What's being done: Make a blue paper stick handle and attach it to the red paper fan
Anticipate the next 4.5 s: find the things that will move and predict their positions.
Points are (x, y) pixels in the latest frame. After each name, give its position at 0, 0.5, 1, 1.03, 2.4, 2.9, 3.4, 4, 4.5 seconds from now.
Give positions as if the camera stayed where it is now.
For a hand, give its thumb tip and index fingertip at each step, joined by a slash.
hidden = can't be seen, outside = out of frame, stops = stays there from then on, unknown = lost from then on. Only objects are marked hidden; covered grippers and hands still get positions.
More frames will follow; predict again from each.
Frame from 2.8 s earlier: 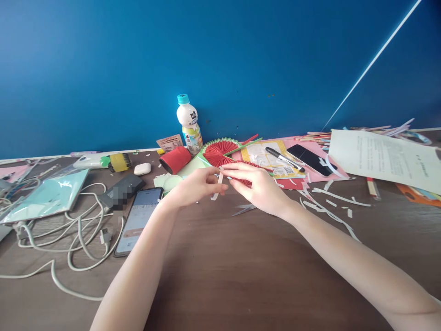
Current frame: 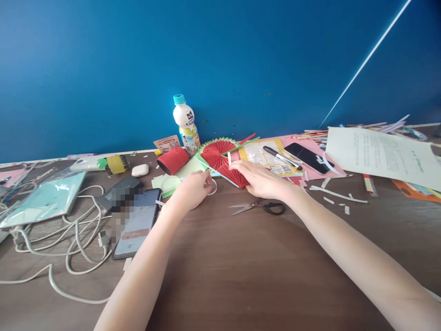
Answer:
red pleated paper fan: (233, 172) (230, 167) (237, 160) (238, 157) (239, 162) stops
thin roll of double-sided tape: (208, 186) (184, 198) stops
strip of white tape: (230, 158) (228, 150) (251, 133) (249, 136) (244, 163) (244, 163) (246, 160) stops
left hand: (211, 186)/(211, 186) (229, 182)/(234, 172) (224, 167)/(224, 161) (223, 167)/(223, 161) (236, 180)/(230, 181) (237, 181)/(231, 181) stops
right hand: (253, 183)/(228, 171) (237, 177)/(228, 159) (265, 144)/(273, 138) (266, 144)/(274, 140) (251, 153)/(265, 147) (250, 154)/(264, 148) (245, 161)/(263, 150) stops

